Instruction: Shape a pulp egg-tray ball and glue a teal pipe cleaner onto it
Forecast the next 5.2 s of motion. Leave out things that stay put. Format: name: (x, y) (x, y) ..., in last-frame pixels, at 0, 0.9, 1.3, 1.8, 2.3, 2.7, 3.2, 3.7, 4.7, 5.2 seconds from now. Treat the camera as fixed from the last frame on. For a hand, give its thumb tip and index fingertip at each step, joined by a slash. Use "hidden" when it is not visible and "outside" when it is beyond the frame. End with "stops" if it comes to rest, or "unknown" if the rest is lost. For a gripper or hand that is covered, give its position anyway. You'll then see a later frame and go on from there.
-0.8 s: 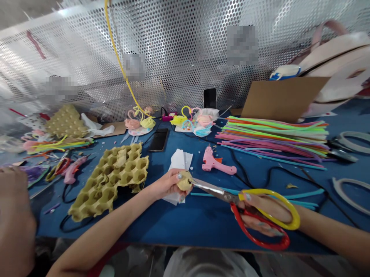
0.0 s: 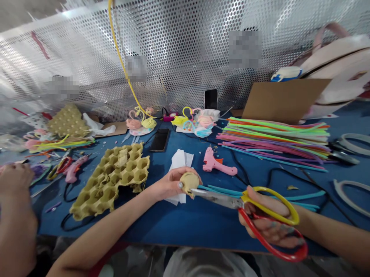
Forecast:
yellowish pulp egg-tray ball: (189, 182) (184, 169) (193, 185) (193, 189) (193, 183) (190, 183) (193, 187) (189, 186) (179, 160) hidden
scissors with red and yellow handles: (244, 205) (240, 185) (228, 190) (227, 193) (229, 193) (226, 190) (226, 194) (228, 196) (226, 174) (233, 166)
left hand: (182, 185)/(196, 176) (180, 170)/(186, 163) (187, 189)/(196, 178) (186, 183)/(195, 185) (188, 185)/(197, 181) (187, 182)/(194, 184) (187, 183)/(198, 190) (186, 171)/(194, 193) (183, 167)/(179, 154) (189, 171)/(195, 165)
right hand: (243, 186)/(264, 220) (239, 208)/(236, 188) (226, 207)/(232, 190) (224, 204)/(233, 196) (224, 204)/(233, 196) (223, 204)/(232, 194) (222, 212)/(229, 195) (224, 204)/(234, 200) (232, 177)/(234, 170) (234, 173)/(235, 166)

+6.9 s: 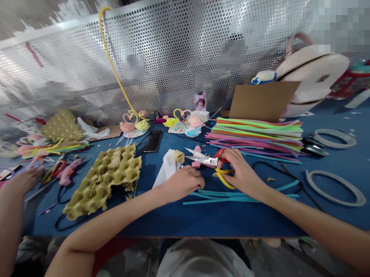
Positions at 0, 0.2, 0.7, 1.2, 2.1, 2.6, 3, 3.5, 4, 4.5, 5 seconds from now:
yellowish pulp egg-tray ball: (179, 157) (179, 157) (179, 157) (180, 158) (175, 161) (171, 158) (170, 158) (171, 160) stops
scissors with red and yellow handles: (217, 163) (216, 164) (215, 164) (219, 163) (222, 171) (219, 176) (219, 178) (221, 178) (220, 179) (222, 179) (219, 179)
left hand: (202, 186)/(202, 190) (192, 186)/(191, 192) (165, 208)/(161, 207) (174, 158)/(181, 154) (176, 170)/(177, 155) (171, 164)/(176, 150) (171, 164)/(176, 149) (170, 167)/(175, 152) (169, 166)/(175, 153) (168, 166)/(176, 154) (171, 164)/(178, 155)
right hand: (217, 171)/(219, 165) (216, 170)/(218, 165) (212, 172)/(217, 166) (217, 169)/(217, 162) (222, 171)/(227, 187) (222, 180)/(233, 191) (221, 180)/(232, 192) (220, 180)/(232, 193) (220, 174)/(235, 191) (219, 178)/(233, 191) (219, 184)/(233, 194)

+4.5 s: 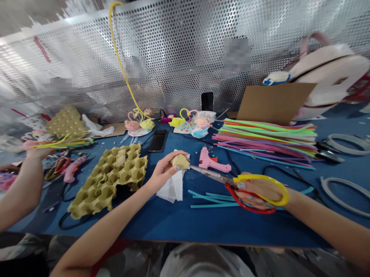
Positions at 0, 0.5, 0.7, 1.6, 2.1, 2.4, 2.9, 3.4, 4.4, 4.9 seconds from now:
scissors with red and yellow handles: (232, 182) (231, 183) (230, 183) (232, 187) (233, 185) (235, 189) (232, 188) (231, 190) (225, 183) (226, 183)
right hand: (230, 182)/(244, 196) (232, 189)/(247, 200) (232, 188)/(250, 199) (234, 200)/(254, 196) (235, 184)/(251, 202) (238, 197)/(255, 196) (232, 197)/(250, 200) (232, 199)/(248, 203) (226, 186)/(233, 185) (226, 189)/(237, 191)

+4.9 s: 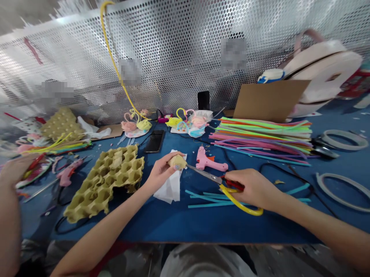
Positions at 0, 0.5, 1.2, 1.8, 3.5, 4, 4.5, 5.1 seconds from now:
scissors with red and yellow handles: (223, 182) (226, 187) (222, 183) (225, 183) (230, 155) (222, 175) (219, 179) (219, 181)
left hand: (179, 165)/(183, 156) (180, 174)/(185, 161) (181, 165)/(185, 160) (181, 174)/(185, 161) (179, 170)/(175, 154) (179, 168)/(173, 156) (177, 167)/(175, 159) (181, 170)/(175, 158)
right hand: (222, 189)/(233, 190) (225, 189)/(241, 204) (222, 189)/(231, 189) (225, 185)/(239, 203) (238, 176)/(227, 175) (222, 186)/(222, 177) (223, 189)/(219, 175) (221, 190)/(225, 188)

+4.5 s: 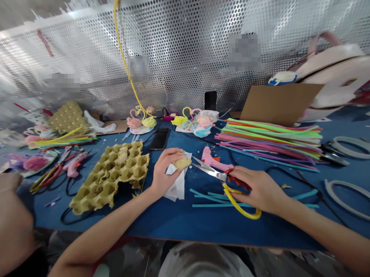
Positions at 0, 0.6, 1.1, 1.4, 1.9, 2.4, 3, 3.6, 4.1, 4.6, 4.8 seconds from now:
yellowish pulp egg-tray ball: (183, 163) (182, 162) (182, 161) (182, 161) (183, 160) (184, 162) (182, 160) (192, 174) (195, 177) (193, 170) (193, 170)
left hand: (185, 166)/(184, 157) (188, 169)/(183, 156) (189, 171)/(183, 155) (189, 170)/(183, 155) (187, 171)/(188, 153) (183, 169)/(189, 153) (181, 164)/(184, 153) (197, 186)/(190, 165) (197, 191)/(196, 169) (192, 176)/(198, 162) (192, 177)/(197, 163)
right hand: (230, 190)/(226, 176) (227, 191)/(231, 189) (226, 192)/(235, 196) (227, 191)/(235, 191) (226, 192)/(237, 194) (228, 196)/(242, 195) (230, 200)/(231, 186) (223, 206)/(228, 180) (225, 196)/(233, 189) (223, 198)/(233, 193) (225, 203)/(226, 187)

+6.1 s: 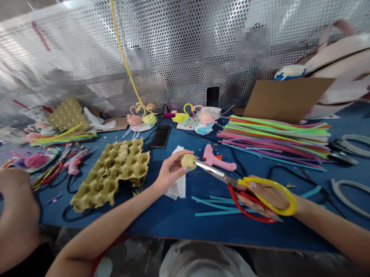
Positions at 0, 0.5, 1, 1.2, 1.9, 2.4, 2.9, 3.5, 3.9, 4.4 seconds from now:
yellowish pulp egg-tray ball: (189, 162) (187, 166) (184, 169) (183, 168) (182, 157) (181, 160) (189, 167) (193, 170) (191, 167) (191, 166)
scissors with red and yellow handles: (237, 185) (241, 186) (239, 189) (238, 187) (232, 180) (229, 178) (227, 182) stops
left hand: (189, 169)/(192, 153) (181, 170)/(193, 160) (176, 162)/(193, 170) (175, 160)/(193, 167) (189, 164)/(181, 149) (191, 167)/(182, 154) (195, 176)/(189, 159) (197, 182)/(193, 163) (191, 175)/(195, 159) (187, 169)/(196, 159)
right hand: (244, 182)/(248, 204) (253, 177)/(251, 198) (250, 181)/(251, 202) (248, 180)/(248, 199) (271, 174)/(243, 210) (229, 193)/(229, 181) (228, 196)/(228, 184) (229, 195)/(234, 192) (228, 193)/(235, 191) (225, 205)/(231, 187)

